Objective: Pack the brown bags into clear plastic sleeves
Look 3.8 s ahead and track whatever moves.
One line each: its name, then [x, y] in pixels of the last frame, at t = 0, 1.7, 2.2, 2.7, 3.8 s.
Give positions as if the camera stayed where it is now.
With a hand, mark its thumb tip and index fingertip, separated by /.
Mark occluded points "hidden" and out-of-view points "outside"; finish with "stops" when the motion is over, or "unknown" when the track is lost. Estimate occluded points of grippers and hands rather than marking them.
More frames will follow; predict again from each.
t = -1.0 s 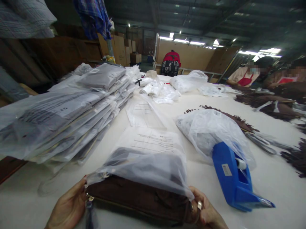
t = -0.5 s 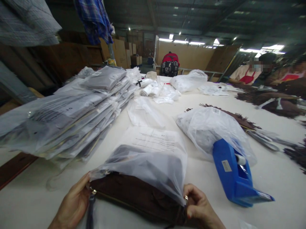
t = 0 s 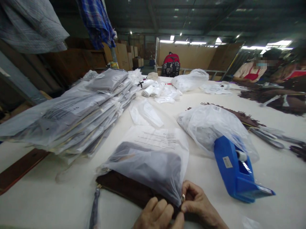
brown zippered bag with tag: [142, 175] [143, 164] [138, 161] [135, 161] [145, 155]
clear plastic sleeve with printed warning: [148, 158] [147, 156] [141, 154] [138, 154] [149, 149]

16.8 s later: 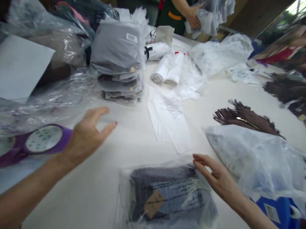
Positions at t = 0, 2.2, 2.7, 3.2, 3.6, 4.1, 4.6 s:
brown zippered bag with tag: [167, 194] outside [172, 226] outside outside outside outside
clear plastic sleeve with printed warning: [166, 196] outside outside outside outside outside outside
left hand: [115, 121]/[109, 106] outside outside outside outside outside outside

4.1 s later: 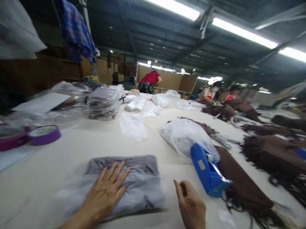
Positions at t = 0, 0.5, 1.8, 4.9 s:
left hand: [124, 186]/[131, 170] [124, 187]/[132, 172] [126, 187]/[131, 169] [87, 188]/[92, 172]
right hand: [180, 182]/[183, 187] [220, 169]/[218, 174] unknown

